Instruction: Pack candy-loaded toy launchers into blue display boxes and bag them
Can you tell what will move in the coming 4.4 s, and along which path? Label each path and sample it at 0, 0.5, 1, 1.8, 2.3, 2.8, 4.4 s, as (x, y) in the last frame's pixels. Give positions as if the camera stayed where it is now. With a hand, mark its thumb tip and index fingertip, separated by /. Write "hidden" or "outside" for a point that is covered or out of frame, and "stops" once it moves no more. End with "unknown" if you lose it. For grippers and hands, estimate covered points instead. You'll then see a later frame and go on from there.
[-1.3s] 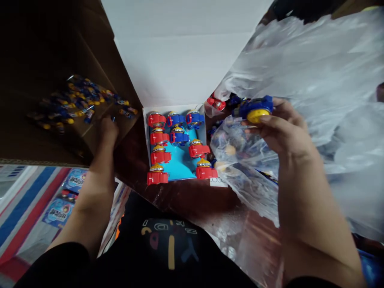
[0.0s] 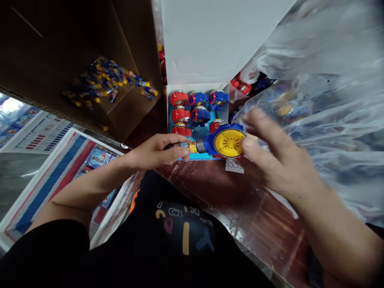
blue toy launcher: (227, 142) (243, 136) (217, 134) (200, 131) stops
candy tube with yellow cap: (182, 147) (191, 139) hidden hidden hidden hidden hidden
blue toy launcher: hidden hidden hidden hidden hidden (265, 112) (240, 141)
candy tube with yellow cap: hidden hidden hidden hidden hidden (179, 123) (196, 148)
left hand: (191, 151)/(194, 148) (200, 149)/(203, 133) (198, 130)/(201, 116) (155, 90)/(158, 81) (159, 93)/(151, 87) (189, 133)/(178, 122) (192, 160)/(195, 122)
right hand: (226, 168)/(237, 130) (237, 154)/(251, 112) (228, 140)/(213, 126) (227, 106)/(230, 97) (236, 113)/(244, 111) (241, 134)/(244, 108) (233, 159)/(235, 125)

